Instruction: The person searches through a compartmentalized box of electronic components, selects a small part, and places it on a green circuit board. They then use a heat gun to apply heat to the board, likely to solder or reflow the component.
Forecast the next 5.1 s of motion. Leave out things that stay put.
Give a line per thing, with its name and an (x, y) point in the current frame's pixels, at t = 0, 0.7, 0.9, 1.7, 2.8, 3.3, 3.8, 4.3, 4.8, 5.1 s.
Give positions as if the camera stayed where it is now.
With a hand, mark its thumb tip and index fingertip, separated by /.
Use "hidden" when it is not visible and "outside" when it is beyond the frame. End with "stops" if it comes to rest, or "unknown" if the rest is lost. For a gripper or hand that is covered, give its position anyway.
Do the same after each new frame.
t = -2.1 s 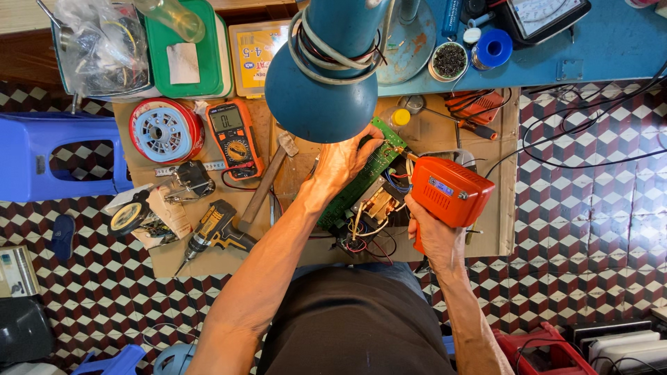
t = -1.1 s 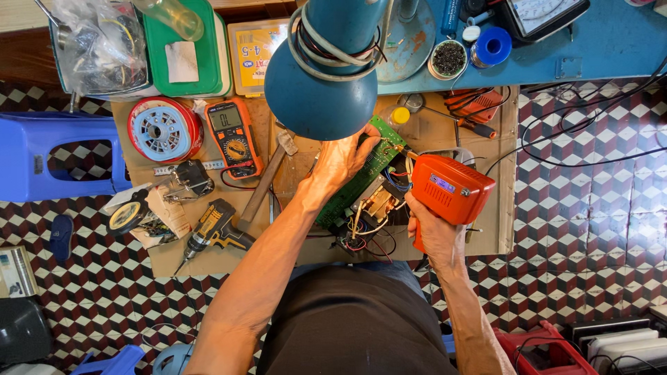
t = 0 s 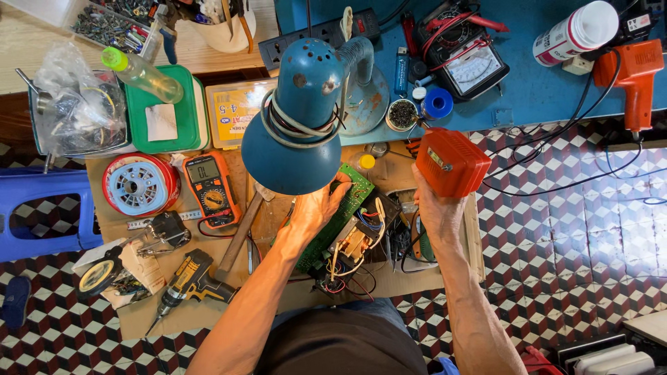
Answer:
red soldering gun: (451, 164) (452, 168) (479, 199) (432, 233) (418, 227) (419, 227) (419, 226) (426, 232) (469, 273) (434, 252)
left hand: (349, 187)/(345, 178) (348, 187)/(343, 185) (358, 189)/(353, 185) (349, 185)/(346, 182) (349, 185)/(344, 181) (350, 185)/(345, 180) (349, 184)/(345, 179) (347, 180)/(343, 174) (330, 176)/(329, 174) (323, 196)/(319, 192)
right hand: (416, 169)/(425, 167) (418, 172)/(420, 178) (438, 199)/(436, 199) (391, 238)/(395, 229) (382, 235)/(383, 235) (381, 235)/(383, 233) (383, 235)/(383, 235) (386, 237)/(389, 231) (444, 272)/(478, 266) (433, 267)/(459, 259)

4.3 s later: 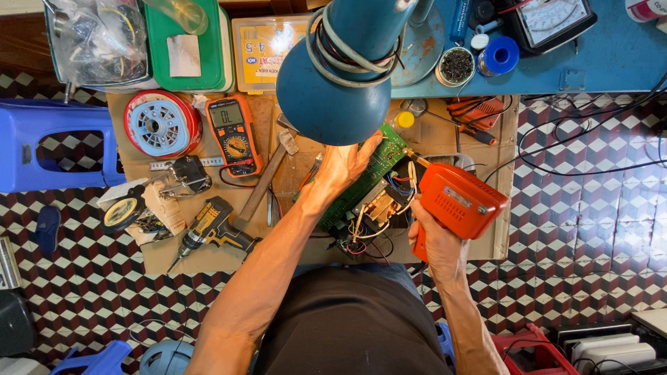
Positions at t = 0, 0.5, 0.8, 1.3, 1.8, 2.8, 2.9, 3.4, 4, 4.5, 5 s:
red soldering gun: (461, 202) (499, 250) (460, 225) (454, 214) (461, 222) stops
tiny electronic component: hidden hidden (359, 151) (350, 174) (353, 214) (333, 228) (333, 226) (329, 218) (328, 170) hidden hidden
left hand: (378, 138)/(375, 131) (361, 132)/(360, 130) (353, 153)/(349, 147) (347, 181)/(346, 176) (343, 221)/(340, 211) (317, 246)/(319, 232) (317, 245)/(321, 231) (316, 235)/(320, 225) (318, 187)/(309, 178) (320, 163)/(309, 154) (325, 164)/(317, 149)
right hand: (416, 203)/(419, 197) (472, 247)/(511, 244) (456, 240)/(487, 234) (450, 234)/(481, 227) (367, 231)/(366, 207) (354, 225)/(350, 216) (351, 222)/(347, 215) (347, 213)/(340, 207) (346, 172)/(341, 167) (341, 146)/(335, 139) (344, 143)/(341, 142)

